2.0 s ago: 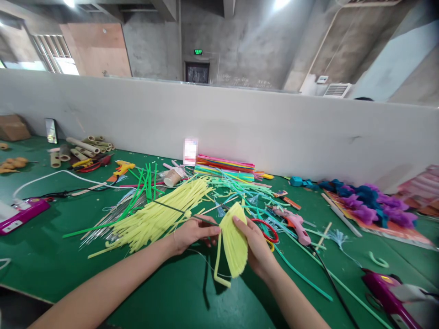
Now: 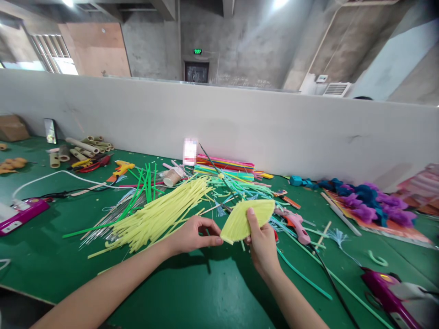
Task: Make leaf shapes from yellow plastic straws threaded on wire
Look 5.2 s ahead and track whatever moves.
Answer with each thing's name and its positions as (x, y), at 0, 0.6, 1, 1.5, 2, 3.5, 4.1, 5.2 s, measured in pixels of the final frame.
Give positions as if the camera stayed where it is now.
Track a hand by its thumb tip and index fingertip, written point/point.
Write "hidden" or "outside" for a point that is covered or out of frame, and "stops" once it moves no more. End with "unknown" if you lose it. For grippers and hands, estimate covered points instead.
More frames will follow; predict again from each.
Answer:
yellow leaf on wire stem: (247, 220) (248, 220) (249, 219) (250, 215) (251, 215) (249, 215) (251, 215) (229, 231)
left hand: (223, 243)/(221, 240) (224, 243)/(220, 243) (224, 236)/(220, 239) (221, 228)/(220, 226) (220, 224)/(218, 229) (218, 223)/(217, 225) (218, 224)/(216, 226) (215, 225)/(212, 222)
right hand: (248, 212)/(243, 217) (248, 212)/(242, 216) (248, 212)/(243, 215) (237, 219)/(236, 208) (236, 220)/(236, 207) (236, 219)/(235, 208) (236, 219)/(235, 208) (221, 239)/(217, 225)

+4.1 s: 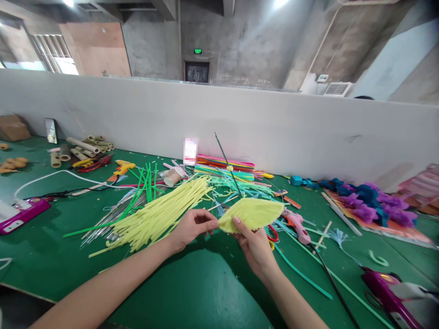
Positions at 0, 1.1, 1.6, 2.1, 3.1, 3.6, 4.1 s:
yellow leaf on wire stem: (251, 215) (229, 231) (234, 227) (224, 222) (205, 195) (216, 199) (212, 205)
left hand: (218, 223)/(217, 225) (216, 224)/(213, 221) (214, 218)/(213, 225) (215, 214)/(211, 232) (197, 195)/(196, 207) (211, 203)/(209, 216) (209, 209)/(206, 222)
right hand: (236, 219)/(236, 207) (221, 238)/(218, 225) (237, 217)/(224, 215) (239, 213)/(225, 217) (223, 235)/(219, 236) (296, 206)/(300, 210) (295, 218)/(306, 227)

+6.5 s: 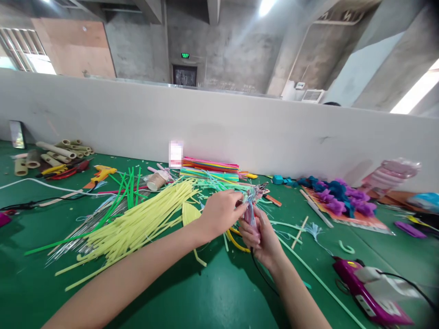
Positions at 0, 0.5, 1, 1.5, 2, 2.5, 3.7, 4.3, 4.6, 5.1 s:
pink hot glue gun: (252, 207) (280, 205) (331, 221) (312, 209) (322, 217) (319, 215) (302, 213) (327, 217) stops
light blue thread tassel: (250, 209) (242, 198) (263, 181) hidden hidden hidden hidden hidden hidden hidden
light blue thread tassel: (314, 230) (314, 230) (314, 230) (314, 230) (314, 230) (314, 230) (314, 230) (261, 216) (257, 221) (264, 227)
bunch of mint green straws: (296, 256) (296, 256) (296, 256) (296, 256) (296, 256) (296, 256) (296, 256) (296, 256) (296, 256) (273, 236)
left hand: (245, 204)/(239, 209) (238, 194)/(232, 199) (264, 187)/(266, 164) (267, 182)/(283, 193) (264, 187)/(264, 199) (242, 192)/(258, 189) (258, 207)/(259, 202) (253, 210)/(259, 209) (241, 215)/(261, 217) (257, 220)/(261, 220)
right hand: (252, 206)/(248, 222) (287, 202)/(278, 207) (340, 213)/(324, 212) (309, 201)/(299, 207) (322, 206)/(313, 213) (317, 206)/(310, 212) (278, 206)/(284, 211) (298, 209)/(307, 214) stops

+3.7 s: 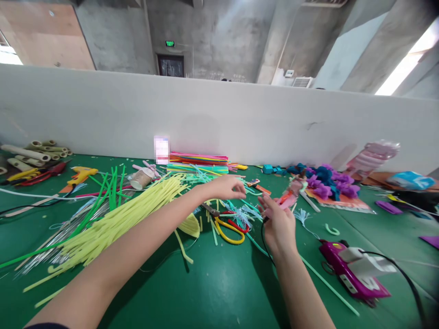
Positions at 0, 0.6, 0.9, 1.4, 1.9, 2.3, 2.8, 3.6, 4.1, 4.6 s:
yellow leaf on wire stem: (190, 225) (190, 225) (190, 225) (190, 225) (190, 225) (190, 225) (190, 225) (190, 225) (190, 225) (190, 213)
pink hot glue gun: (286, 201) (308, 203) (310, 203) (309, 202) (324, 206) (332, 212) (328, 209) (318, 205) (316, 206) (273, 195)
light blue thread tassel: (302, 217) (251, 206) (248, 212) (255, 216) hidden hidden hidden hidden hidden hidden
bunch of mint green straws: (255, 237) (255, 237) (255, 237) (263, 225) (251, 162) (230, 176) stops
thin wooden stick: (285, 210) (285, 210) (285, 210) (285, 210) (285, 210) (285, 210) (276, 194) (267, 194) (256, 195) (256, 195)
left hand: (245, 198)/(247, 193) (242, 201)/(248, 200) (230, 207)/(250, 207) (246, 211)/(250, 211) (247, 169)/(246, 157) (274, 214)/(269, 192) (254, 193)/(254, 194) (251, 194)/(248, 192) (265, 231)/(263, 220) unknown
right hand: (264, 195)/(270, 199) (284, 197)/(293, 201) (284, 198)/(293, 201) (282, 198)/(291, 201) (295, 199)/(305, 202) (307, 201)/(317, 204) (303, 199)/(311, 203) (294, 199)/(302, 201) (290, 199)/(299, 201) (256, 194)/(260, 200)

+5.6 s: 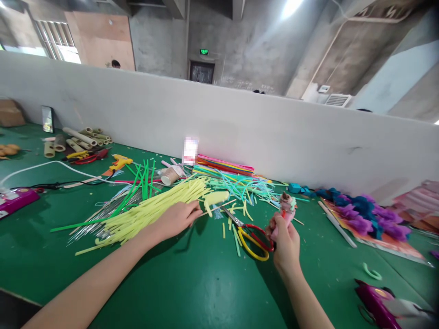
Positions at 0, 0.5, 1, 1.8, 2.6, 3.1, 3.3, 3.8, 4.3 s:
yellow leaf on wire stem: (216, 198) (208, 179) (207, 182) (207, 182) (208, 183) (207, 183) stops
pink hot glue gun: (285, 214) (276, 212) (260, 220) (260, 218) (260, 218) (258, 218) (258, 218) (258, 218) (266, 215)
left hand: (201, 211)/(196, 218) (191, 197)/(189, 196) stops
right hand: (275, 213)/(274, 225) (262, 216)/(265, 225) (246, 223)/(255, 233) (247, 224)/(255, 236) (247, 224)/(254, 235) (246, 224)/(254, 236) (247, 224)/(254, 236) (245, 225)/(252, 235) (257, 221)/(265, 223)

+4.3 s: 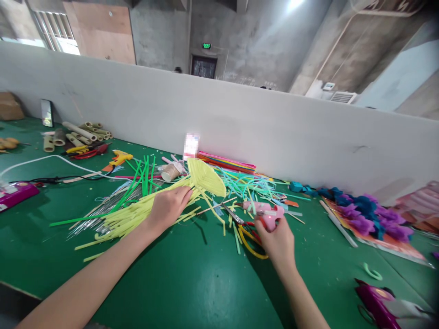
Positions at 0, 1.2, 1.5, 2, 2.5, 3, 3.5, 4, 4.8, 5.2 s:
yellow leaf on wire stem: (206, 177) (211, 183) (211, 184) (213, 186) (215, 190) (219, 199) (227, 219) (223, 208) (218, 197) (219, 199)
pink hot glue gun: (268, 214) (298, 236) stops
left hand: (190, 195)/(189, 191) (193, 197)/(195, 190) (194, 197)/(195, 191) (195, 199)/(197, 193) (196, 201)/(198, 194) (191, 206)/(210, 200) (199, 218)/(218, 215) (192, 212)/(213, 206) (194, 207)/(207, 195) (194, 208)/(208, 198)
right hand: (258, 219)/(267, 222) (222, 234)/(222, 228) (223, 237)/(222, 224) (237, 230)/(234, 226) (243, 229)/(240, 225) (244, 231)/(241, 227) (236, 234)/(232, 236) (235, 231)/(231, 228) (224, 239)/(225, 230) (234, 229)/(233, 228)

